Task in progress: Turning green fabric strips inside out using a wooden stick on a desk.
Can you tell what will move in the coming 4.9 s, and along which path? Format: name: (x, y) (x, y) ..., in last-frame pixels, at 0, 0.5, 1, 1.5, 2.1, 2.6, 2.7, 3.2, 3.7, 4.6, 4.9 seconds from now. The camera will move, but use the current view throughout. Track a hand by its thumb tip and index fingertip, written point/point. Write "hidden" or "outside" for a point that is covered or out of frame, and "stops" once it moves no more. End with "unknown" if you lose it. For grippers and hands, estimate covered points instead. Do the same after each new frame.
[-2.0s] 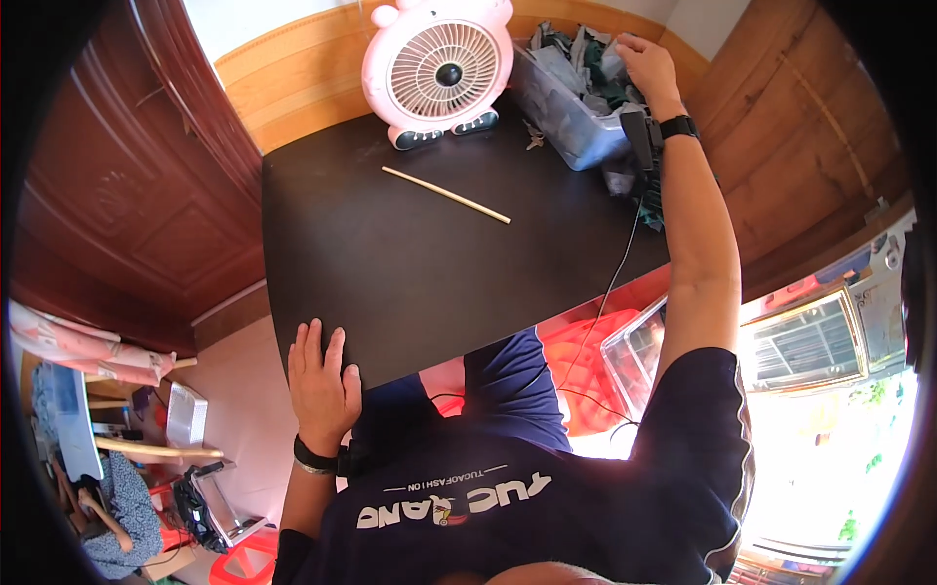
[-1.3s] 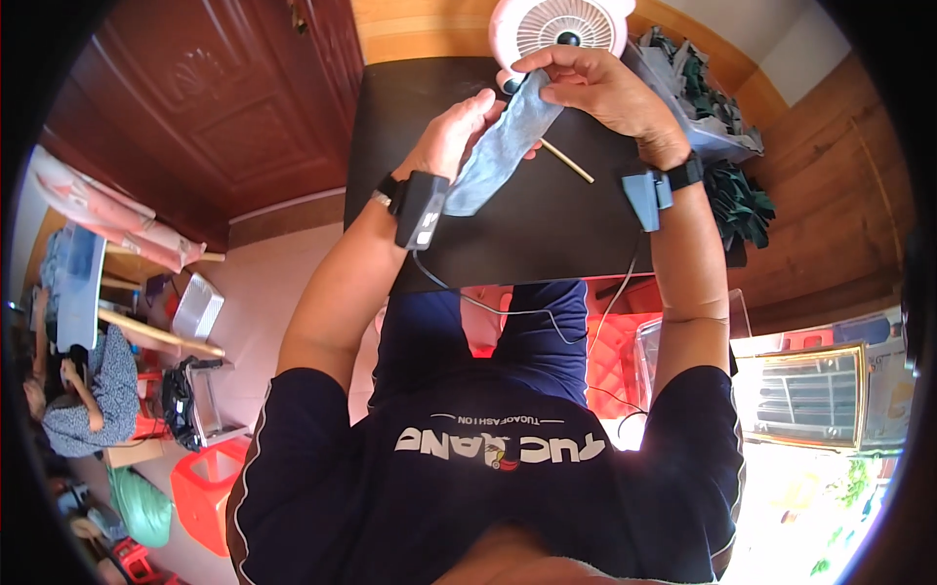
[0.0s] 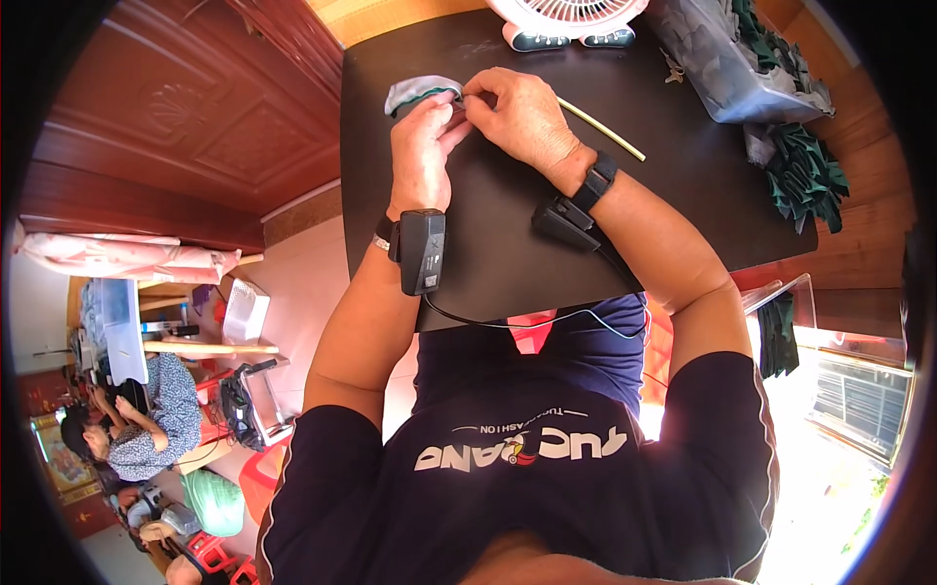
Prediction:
green fabric strip with grey-blue lining: (436, 91) (446, 85) (442, 107) (464, 119) (452, 102) (445, 112) (447, 115) (466, 125) (449, 113) (457, 125) (469, 128)
right hand: (470, 104)/(474, 94) (467, 103)/(469, 100) (459, 110)/(455, 112) (458, 115)/(460, 116) (466, 110)/(471, 108) (453, 120)/(454, 124) (453, 120)/(453, 122) (475, 100)/(477, 95) (460, 116)/(467, 106) (474, 108)/(478, 104) (477, 100)/(481, 95)

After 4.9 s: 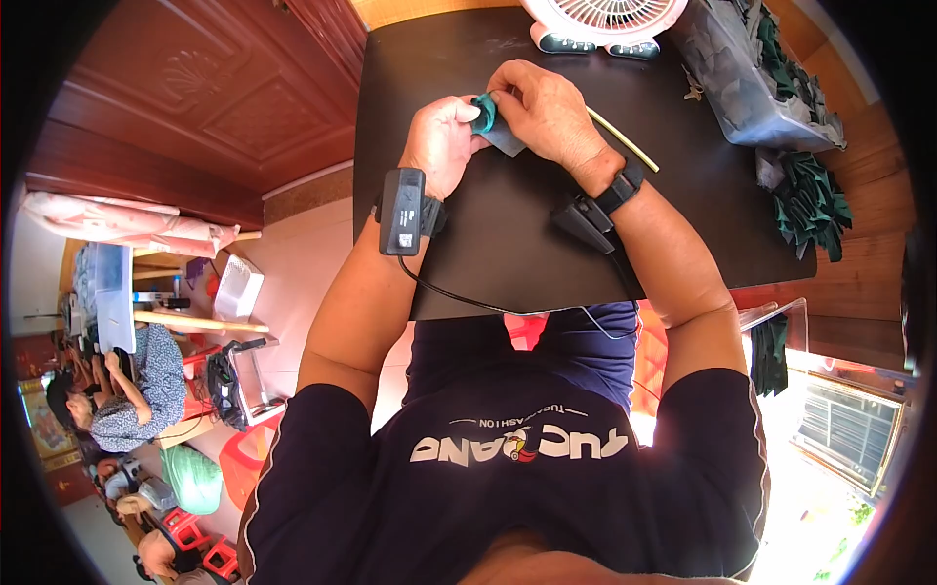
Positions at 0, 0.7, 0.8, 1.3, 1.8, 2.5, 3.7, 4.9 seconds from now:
green fabric strip with grey-blue lining: (489, 121) (472, 118) (468, 118) (482, 129) (481, 120) (504, 129) (463, 98) (473, 101)
left hand: (470, 106)/(492, 98) (464, 98)/(471, 83) (460, 98)/(467, 82) (460, 108)/(472, 98) (473, 103)/(481, 90) (498, 104)/(516, 104) (450, 85)/(459, 81) (478, 95)/(483, 84)
right hand: (501, 95)/(504, 90) (490, 106)/(494, 99) (483, 113)/(489, 105) (494, 107)/(495, 101) (498, 96)/(500, 92) (501, 93)/(503, 89) (487, 94)/(489, 95) (495, 85)/(484, 88)

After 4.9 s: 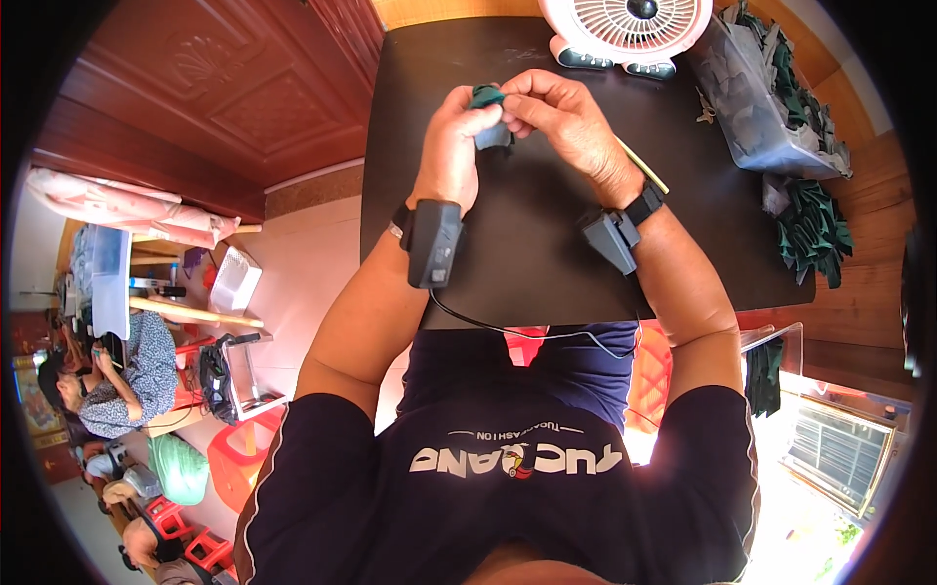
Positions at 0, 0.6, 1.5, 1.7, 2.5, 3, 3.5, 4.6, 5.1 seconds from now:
green fabric strip with grey-blue lining: (489, 111) (501, 119) (495, 117) (503, 117) (495, 121) (514, 117) (513, 127) (473, 110) (478, 114)
left hand: (494, 105)/(499, 94) (478, 107)/(498, 94) (477, 106)/(495, 92) (484, 108)/(503, 98) (484, 110)/(500, 100) (511, 117)/(519, 102) (497, 112)/(514, 112) (456, 94)/(466, 88) (469, 102)/(482, 97)
right hand: (512, 97)/(500, 98) (515, 98)/(515, 93) (508, 105)/(505, 100) (511, 103)/(507, 100) (518, 101)/(518, 97) (520, 102)/(519, 98) (518, 105)/(516, 101) (506, 105)/(506, 98) (502, 119)/(505, 108)

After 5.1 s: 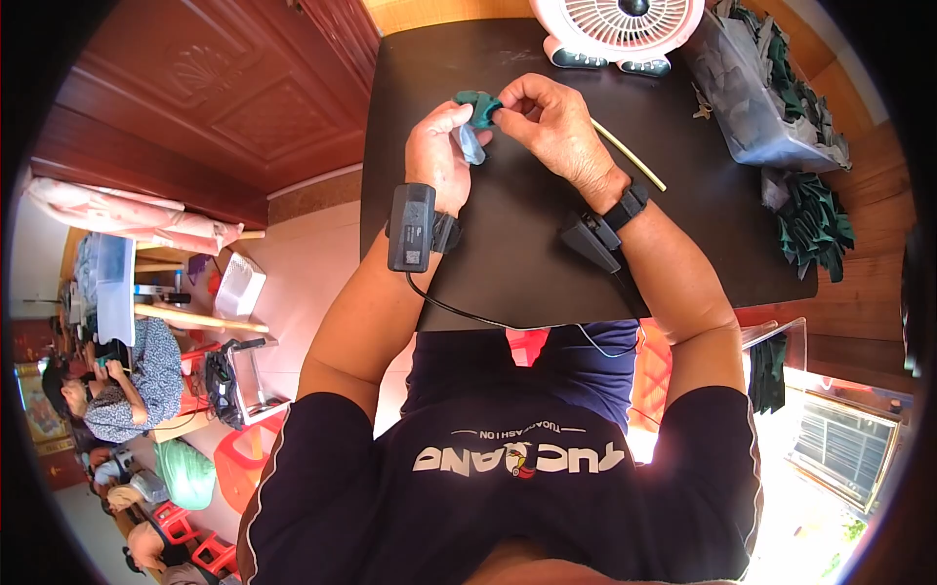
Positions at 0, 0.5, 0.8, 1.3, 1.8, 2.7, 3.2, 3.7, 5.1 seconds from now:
green fabric strip with grey-blue lining: (474, 116) (471, 102) (501, 110) (487, 97) (511, 117) (503, 114) (490, 123) (476, 133) (495, 79)
left hand: (465, 104)/(477, 99) (449, 100)/(458, 98) (482, 110)/(497, 106) (413, 88)/(430, 88) (492, 122)/(483, 110) (500, 121)/(501, 131) (463, 123)/(472, 126) (463, 119)/(473, 126) (461, 95)/(483, 116)
right hand: (498, 120)/(501, 109) (516, 85)/(519, 70) (510, 91)/(509, 92) (529, 71)/(530, 79) (509, 86)/(507, 93) (511, 81)/(510, 89) (497, 97)/(498, 99) (492, 125)/(496, 120) (511, 87)/(507, 79)

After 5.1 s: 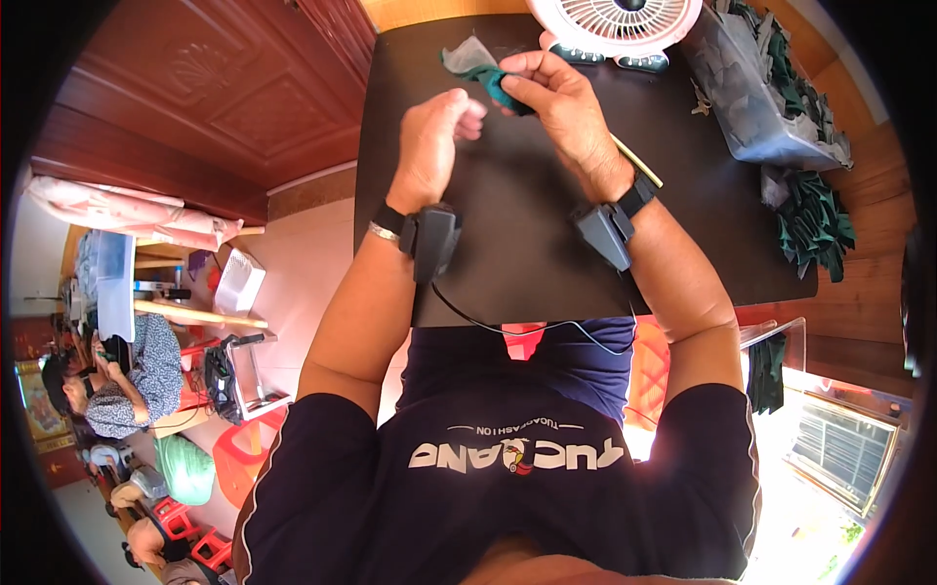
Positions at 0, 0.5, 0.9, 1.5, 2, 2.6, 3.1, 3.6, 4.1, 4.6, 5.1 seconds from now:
green fabric strip with grey-blue lining: (488, 75) (479, 79) (482, 94) (484, 86) (480, 104) (475, 107) (453, 108) (460, 110) (489, 114) (478, 101) (489, 105)
left hand: (454, 91)/(476, 112) (468, 103)/(471, 99) (480, 113)/(477, 100) (469, 106)/(470, 93) (478, 103)/(478, 100) (470, 110)/(473, 99) (447, 97)/(453, 81) (449, 96)/(456, 86) (469, 113)/(482, 104) (469, 106)/(472, 94) (470, 106)/(481, 97)
right hand: (504, 83)/(500, 75) (484, 106)/(496, 101) (488, 116)/(493, 104) (482, 114)/(487, 108) (493, 108)/(494, 106) (487, 111)/(491, 107) (458, 139)/(468, 131) (466, 139)/(475, 139) (517, 95)/(526, 95) (509, 101)/(515, 100) (521, 94)/(527, 95)

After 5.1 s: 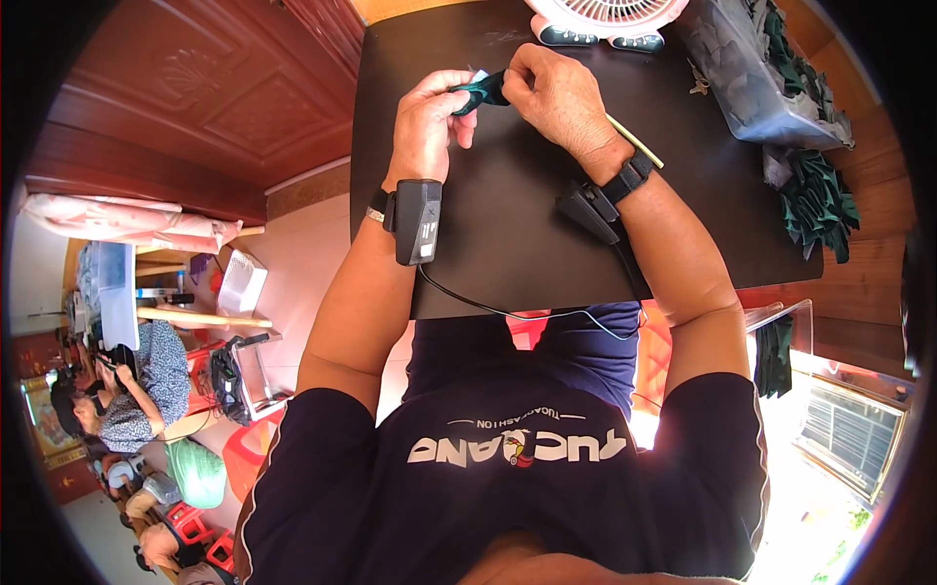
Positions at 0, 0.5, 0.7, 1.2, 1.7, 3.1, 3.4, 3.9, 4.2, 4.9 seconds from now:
green fabric strip with grey-blue lining: (482, 91) (506, 135) (508, 126) (461, 88) (494, 90) (458, 72) (458, 74) (502, 79) (491, 108) (383, 93)
thin wooden stick: (611, 120) (611, 120) (611, 120) (611, 120) (611, 120) (611, 120) (611, 120) (578, 98) (561, 87) (528, 69)
left hand: (462, 92)/(473, 83) (502, 110)/(525, 147) (505, 121)/(522, 151) (454, 87)/(468, 96) (452, 85)/(468, 91) (463, 79)/(499, 98) (457, 80)/(484, 104) (418, 71)/(434, 56) (488, 105)/(500, 95) (346, 76)/(367, 64)
right hand: (514, 78)/(521, 79) (504, 80)/(511, 78) (494, 85)/(498, 82) (496, 84)/(480, 63) (508, 93)/(500, 78) (503, 57)/(498, 58) (502, 61)/(512, 64) (528, 58)/(533, 52) (505, 79)/(505, 73) (537, 75)/(545, 72)

